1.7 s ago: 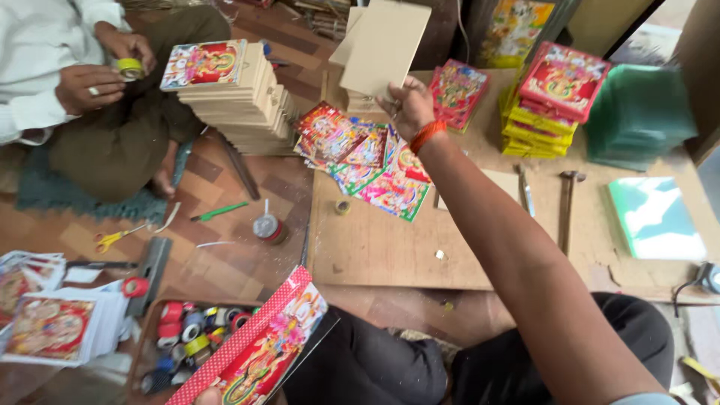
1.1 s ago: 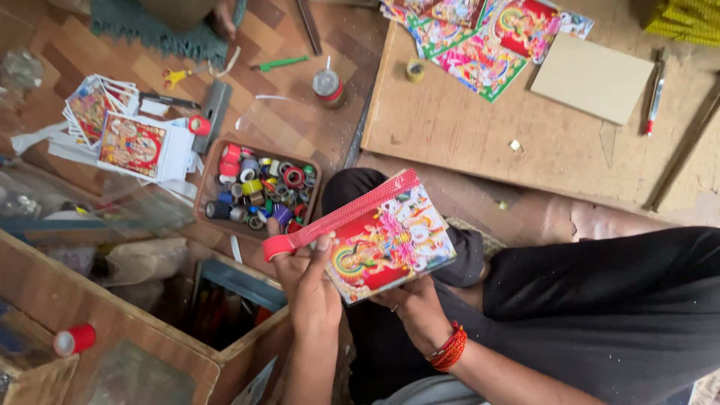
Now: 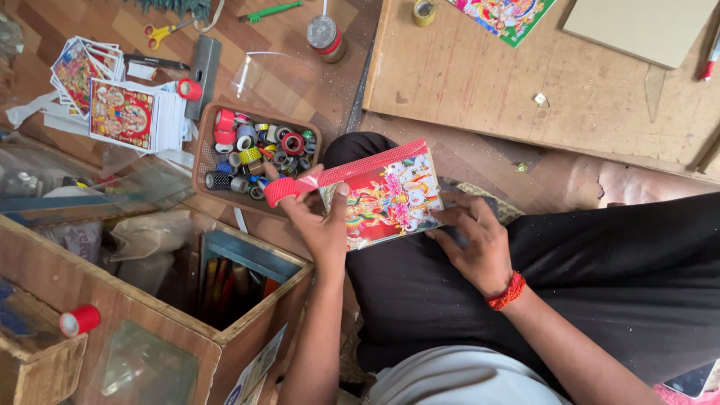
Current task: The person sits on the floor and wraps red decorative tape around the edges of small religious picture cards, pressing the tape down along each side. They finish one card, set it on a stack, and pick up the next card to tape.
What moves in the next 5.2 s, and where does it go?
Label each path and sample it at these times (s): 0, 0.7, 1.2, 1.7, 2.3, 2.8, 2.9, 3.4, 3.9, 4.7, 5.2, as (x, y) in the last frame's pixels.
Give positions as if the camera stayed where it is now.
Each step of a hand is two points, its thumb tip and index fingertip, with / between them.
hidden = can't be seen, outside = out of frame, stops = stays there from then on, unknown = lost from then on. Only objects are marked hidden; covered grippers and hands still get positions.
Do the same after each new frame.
religious picture card: (385, 200) (384, 194) (380, 199) (423, 194) (434, 210) (426, 213) (425, 213) (431, 213) (437, 211) stops
red polka-dot tape roll: (281, 191) (290, 163) (281, 166) (300, 178) (311, 186) (308, 200) (309, 201) (309, 199) (319, 188) (321, 186) (326, 184)
left hand: (346, 184)/(266, 167) (340, 166)/(278, 144) (261, 182)/(278, 140) (343, 216)/(308, 151) (363, 220)/(312, 167) (369, 209)/(299, 175) (369, 210)/(300, 174) (362, 208)/(304, 175) (376, 194)/(306, 159) (373, 187)/(311, 157) (356, 201)/(323, 157)
right hand: (431, 233)/(437, 213) (428, 228)/(440, 198) (418, 188)/(420, 174) (462, 182)/(462, 166) (474, 209)/(487, 194) (464, 218)/(481, 206) (463, 217)/(481, 205) (466, 217)/(481, 204) (471, 213)/(483, 201) (464, 215)/(478, 199) (472, 203)/(481, 186)

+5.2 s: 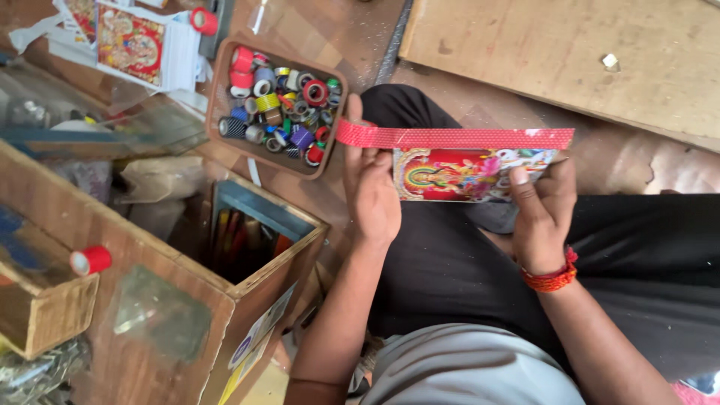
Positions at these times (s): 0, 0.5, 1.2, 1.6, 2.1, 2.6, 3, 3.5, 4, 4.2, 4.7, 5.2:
religious picture card: (475, 171) (467, 171) (456, 172) (463, 172) (466, 170) (468, 173) (468, 175) (463, 178) (461, 179) (462, 179) (465, 181) (460, 185)
red polka-dot tape roll: (357, 134) (355, 133) (346, 137) (354, 132) (354, 130) (356, 132) (351, 136) (354, 140) (350, 142) (356, 143) (365, 144) (371, 150)
left hand: (389, 155)/(354, 103) (384, 158)/(355, 106) (380, 158)/(345, 109) (404, 150)/(352, 103) (409, 136)/(352, 101) (394, 140)/(348, 103) (413, 153)/(345, 106) (418, 158)/(347, 108) (414, 158)/(345, 108) (414, 158)/(350, 110) (422, 161)/(362, 112) (431, 166)/(368, 116)
right hand: (518, 169)/(530, 151) (515, 169)/(527, 148) (505, 172)/(514, 159) (505, 168)/(514, 152) (506, 168)/(516, 152) (508, 173)/(518, 162) (544, 158)/(537, 146) (541, 145)/(535, 155) (535, 145)/(530, 155) (536, 146)/(532, 153) (540, 155)/(533, 158) (481, 189)/(493, 146)

